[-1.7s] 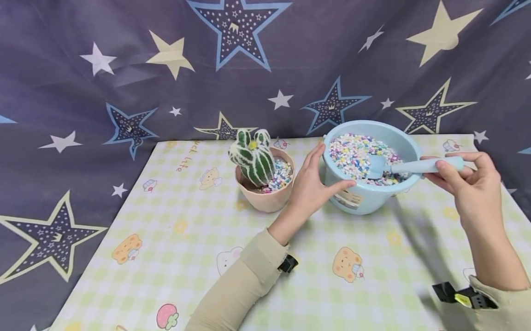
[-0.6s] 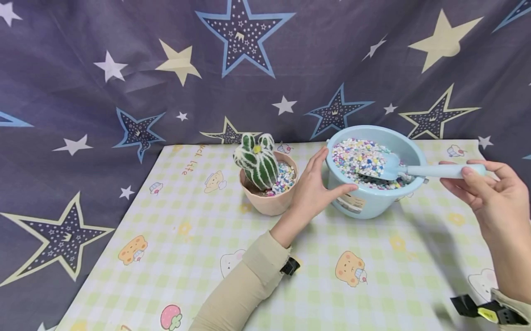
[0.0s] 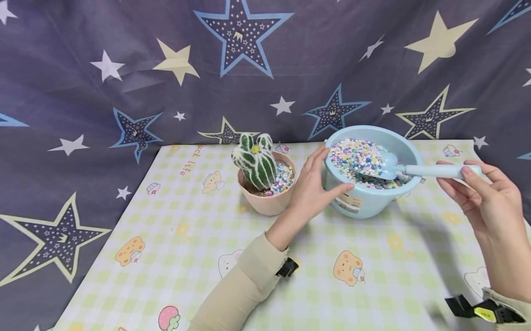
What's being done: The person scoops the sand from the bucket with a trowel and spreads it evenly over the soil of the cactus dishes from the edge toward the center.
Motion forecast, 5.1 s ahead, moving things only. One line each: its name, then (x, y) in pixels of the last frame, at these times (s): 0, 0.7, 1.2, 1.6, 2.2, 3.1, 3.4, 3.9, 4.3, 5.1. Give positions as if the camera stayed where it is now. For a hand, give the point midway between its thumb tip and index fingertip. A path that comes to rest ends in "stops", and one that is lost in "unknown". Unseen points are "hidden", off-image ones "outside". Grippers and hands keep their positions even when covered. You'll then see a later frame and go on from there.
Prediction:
light blue plastic trowel: (417, 170) (406, 162) (387, 158) (370, 153) (350, 153) (335, 159) (331, 158) (325, 157) (323, 157) (320, 159)
left hand: (332, 165) (324, 161) (275, 143) (225, 135) (205, 147) (246, 173) stops
right hand: (454, 168) (444, 158) (424, 151) (403, 145) (383, 143) (364, 142) (361, 141) (353, 138) (349, 137) (343, 138)

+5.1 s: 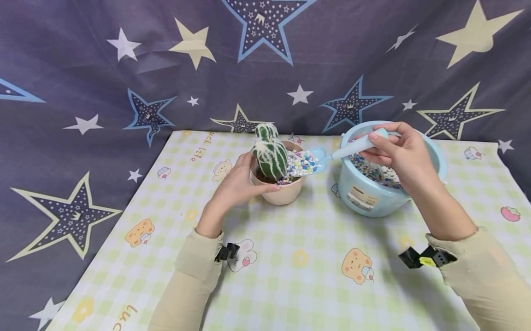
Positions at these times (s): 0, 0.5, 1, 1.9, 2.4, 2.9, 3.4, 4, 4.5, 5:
light blue plastic trowel: (339, 154) (337, 155) (335, 153) (333, 153) (332, 154) (332, 153) (330, 154) stops
right hand: (365, 133) (361, 133) (358, 131) (355, 131) (353, 132) (350, 132) (346, 134) (344, 134) (340, 133) (340, 132)

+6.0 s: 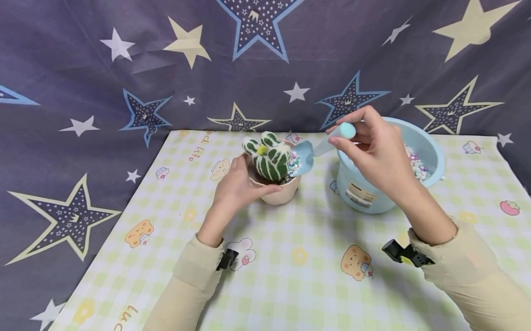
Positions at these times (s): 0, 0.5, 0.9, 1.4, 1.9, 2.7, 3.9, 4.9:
light blue plastic trowel: (319, 149) (326, 144) (335, 141) (349, 134) (374, 129) (400, 126) (451, 151) (449, 165)
left hand: (257, 169) (256, 169) (256, 169) (256, 168) (245, 155) (251, 135) (346, 157) (346, 154)
right hand: (329, 133) (337, 127) (349, 123) (369, 116) (401, 111) (437, 105) (490, 96) (495, 137)

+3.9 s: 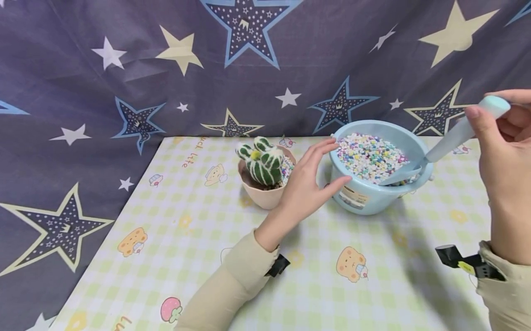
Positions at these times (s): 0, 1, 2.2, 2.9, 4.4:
light blue plastic trowel: (436, 153) (435, 166) (413, 165) (408, 165) (427, 166)
right hand: (470, 100) (477, 139) (444, 153) (443, 155) (466, 162)

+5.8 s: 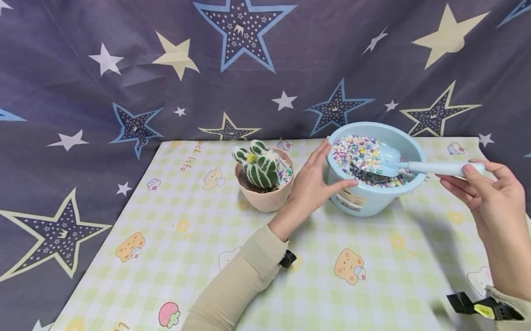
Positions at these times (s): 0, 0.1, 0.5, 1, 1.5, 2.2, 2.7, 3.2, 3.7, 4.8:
light blue plastic trowel: (421, 167) (418, 167) (415, 163) (407, 157) (385, 152) (355, 154) (342, 157) (338, 159) (336, 159) (330, 159)
left hand: (335, 161) (335, 162) (337, 160) (304, 145) (248, 135) (225, 156) (245, 169) (247, 170) (249, 169) (256, 173)
right hand: (458, 166) (455, 165) (455, 160) (448, 153) (425, 146) (389, 142) (376, 141) (371, 141) (368, 140) (360, 136)

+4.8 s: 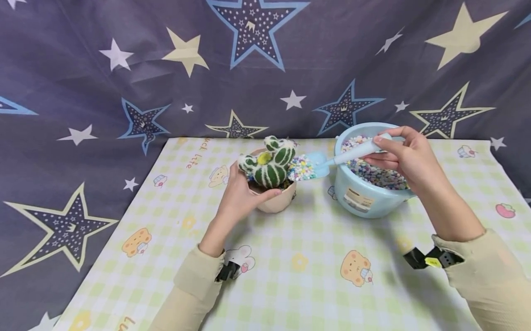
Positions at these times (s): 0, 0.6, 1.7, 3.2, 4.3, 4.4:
light blue plastic trowel: (339, 159) (337, 158) (332, 158) stops
left hand: (263, 172) (260, 176) (254, 178) stops
right hand: (371, 137) (369, 136) (356, 136) (350, 132) stops

